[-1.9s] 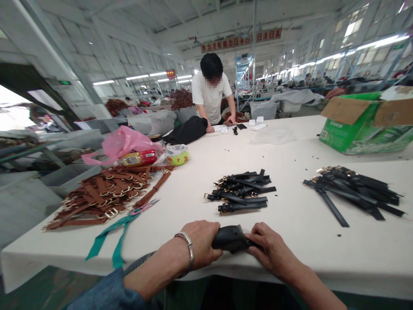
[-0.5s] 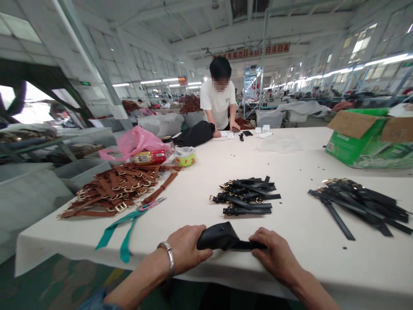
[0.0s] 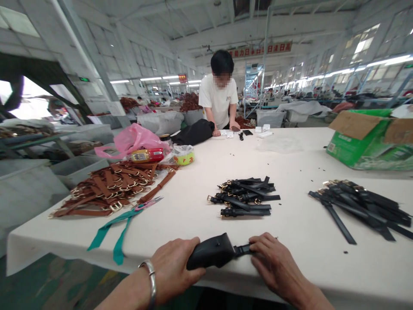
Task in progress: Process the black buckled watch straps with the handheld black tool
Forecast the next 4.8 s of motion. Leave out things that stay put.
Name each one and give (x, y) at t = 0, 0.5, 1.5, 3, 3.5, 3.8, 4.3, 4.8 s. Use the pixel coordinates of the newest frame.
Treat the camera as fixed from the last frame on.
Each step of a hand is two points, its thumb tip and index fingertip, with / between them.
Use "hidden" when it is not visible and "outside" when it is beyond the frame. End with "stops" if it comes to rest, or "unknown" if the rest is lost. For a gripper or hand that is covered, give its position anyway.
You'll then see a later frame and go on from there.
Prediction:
black handheld electric trimmer: (212, 252) (223, 253) (229, 248) (229, 244) (229, 245) (243, 246) (240, 246) (235, 243)
black buckled strap: (248, 250) (253, 249) (257, 249) (257, 248) (258, 248) stops
left hand: (201, 269)/(199, 260) (214, 271)/(211, 260) (219, 262)/(214, 253) (221, 254)/(214, 245) (221, 254)/(215, 245) (232, 256)/(225, 246) (232, 258)/(225, 247) (230, 254)/(222, 243)
right hand: (258, 260)/(250, 255) (254, 253)/(252, 253) (254, 252)/(253, 251) (261, 255)/(255, 243) (261, 255)/(254, 242) (261, 254)/(255, 243) stops

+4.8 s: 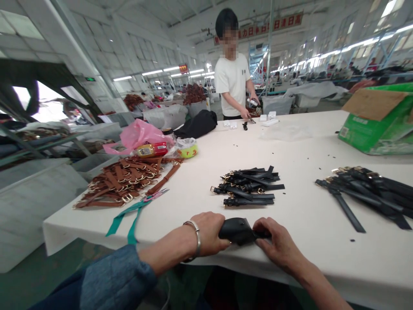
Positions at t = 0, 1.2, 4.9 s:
black handheld electric trimmer: (236, 231) (215, 239) hidden
black buckled strap: (261, 233) (253, 235) hidden
left hand: (231, 241)/(223, 231) (206, 253)/(202, 245) unknown
right hand: (263, 242)/(257, 234) (260, 241)/(255, 236) (321, 202)/(311, 193)

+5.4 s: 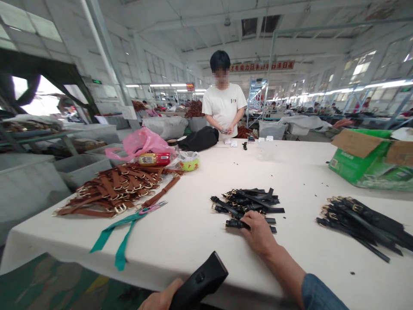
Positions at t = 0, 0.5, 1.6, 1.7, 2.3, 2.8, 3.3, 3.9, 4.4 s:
black handheld electric trimmer: hidden hidden (224, 263) (227, 260) (225, 262) (224, 263) (225, 262) (228, 258) (234, 254)
black buckled strap: (248, 226) (262, 266) (264, 268) (265, 267) (266, 268) (266, 270) (265, 270) (264, 270) (266, 272)
right hand: (243, 229)/(239, 225) (258, 271)/(250, 263) (260, 271)/(252, 263) (260, 270)/(252, 263) (258, 268)/(250, 261) (254, 267)/(254, 271) (248, 244)/(249, 250) (264, 269)/(256, 249) (262, 271)/(256, 261)

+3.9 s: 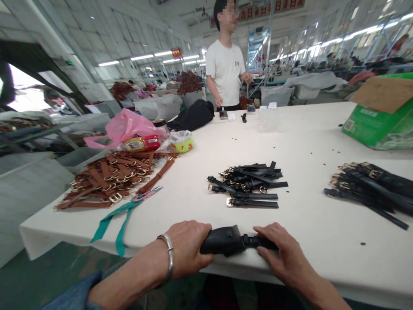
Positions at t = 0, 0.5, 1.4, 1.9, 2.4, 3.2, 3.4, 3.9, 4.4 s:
black handheld electric trimmer: (222, 241) (228, 237) (229, 238) (225, 238) (230, 230) (241, 236) (244, 234) (252, 235) (251, 236)
black buckled strap: (263, 243) (267, 244) (268, 244) (266, 244) (269, 244) stops
left hand: (209, 253)/(207, 243) (213, 249)/(210, 242) (217, 250)/(213, 242) (213, 251)/(209, 241) (221, 243)/(216, 236) (231, 244)/(225, 236) (236, 240)/(230, 231) (238, 243)/(234, 233) (238, 243)/(233, 233)
right hand: (263, 246)/(254, 228) (261, 249)/(254, 240) (262, 248)/(254, 240) (263, 249)/(256, 243) (265, 247)/(259, 241) (268, 250)/(260, 242) stops

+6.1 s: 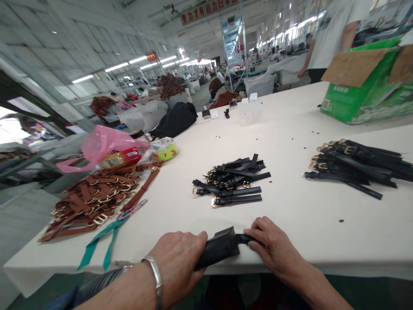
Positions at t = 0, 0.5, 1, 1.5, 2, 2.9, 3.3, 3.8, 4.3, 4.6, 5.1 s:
black handheld electric trimmer: (217, 247) (217, 244) (208, 227) (225, 234) (198, 229) (209, 255) (225, 247) (244, 216) (275, 223) (272, 225) (266, 224)
black buckled strap: (248, 239) (248, 239) (248, 239) (254, 238) (246, 240) (251, 239) (253, 238) (250, 241) (260, 241) (257, 244) (246, 248)
left hand: (204, 265)/(204, 252) (203, 261)/(203, 248) (199, 243)/(195, 236) (212, 246)/(208, 237) (188, 250)/(185, 244) (198, 272)/(195, 261) (212, 264)/(209, 251) (235, 231)/(227, 223) (265, 235)/(253, 225) (263, 238)/(252, 229) (260, 235)/(247, 225)
right hand: (253, 242)/(244, 240) (252, 242)/(244, 240) (253, 242)/(244, 239) (253, 243)/(246, 237) (253, 243)/(246, 243) (254, 247)/(250, 248) (256, 247)/(246, 246) (255, 262)/(245, 243) (251, 263)/(244, 246) (247, 264)/(243, 247) (246, 266)/(244, 244)

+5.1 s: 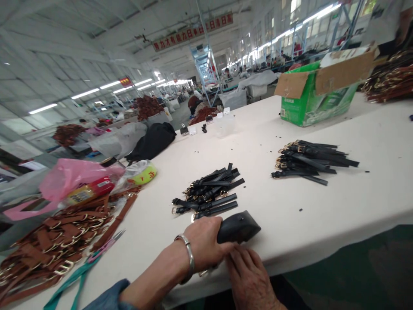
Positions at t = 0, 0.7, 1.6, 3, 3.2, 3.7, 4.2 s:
black handheld electric trimmer: (238, 228) (239, 230) (230, 227) (226, 221) (235, 221) (233, 228) (214, 213)
black buckled strap: (226, 257) (225, 260) (218, 262) (227, 255) (224, 257) (221, 263) (227, 254)
left hand: (233, 240)/(223, 234) (232, 244)/(224, 237) (224, 243)/(218, 239) (222, 234)/(217, 233) (229, 235)/(223, 234) (227, 240)/(223, 237) (210, 230)/(206, 229)
right hand: (228, 276)/(223, 254) (229, 275)/(222, 252) (225, 259)/(218, 249) (229, 267)/(219, 255) stops

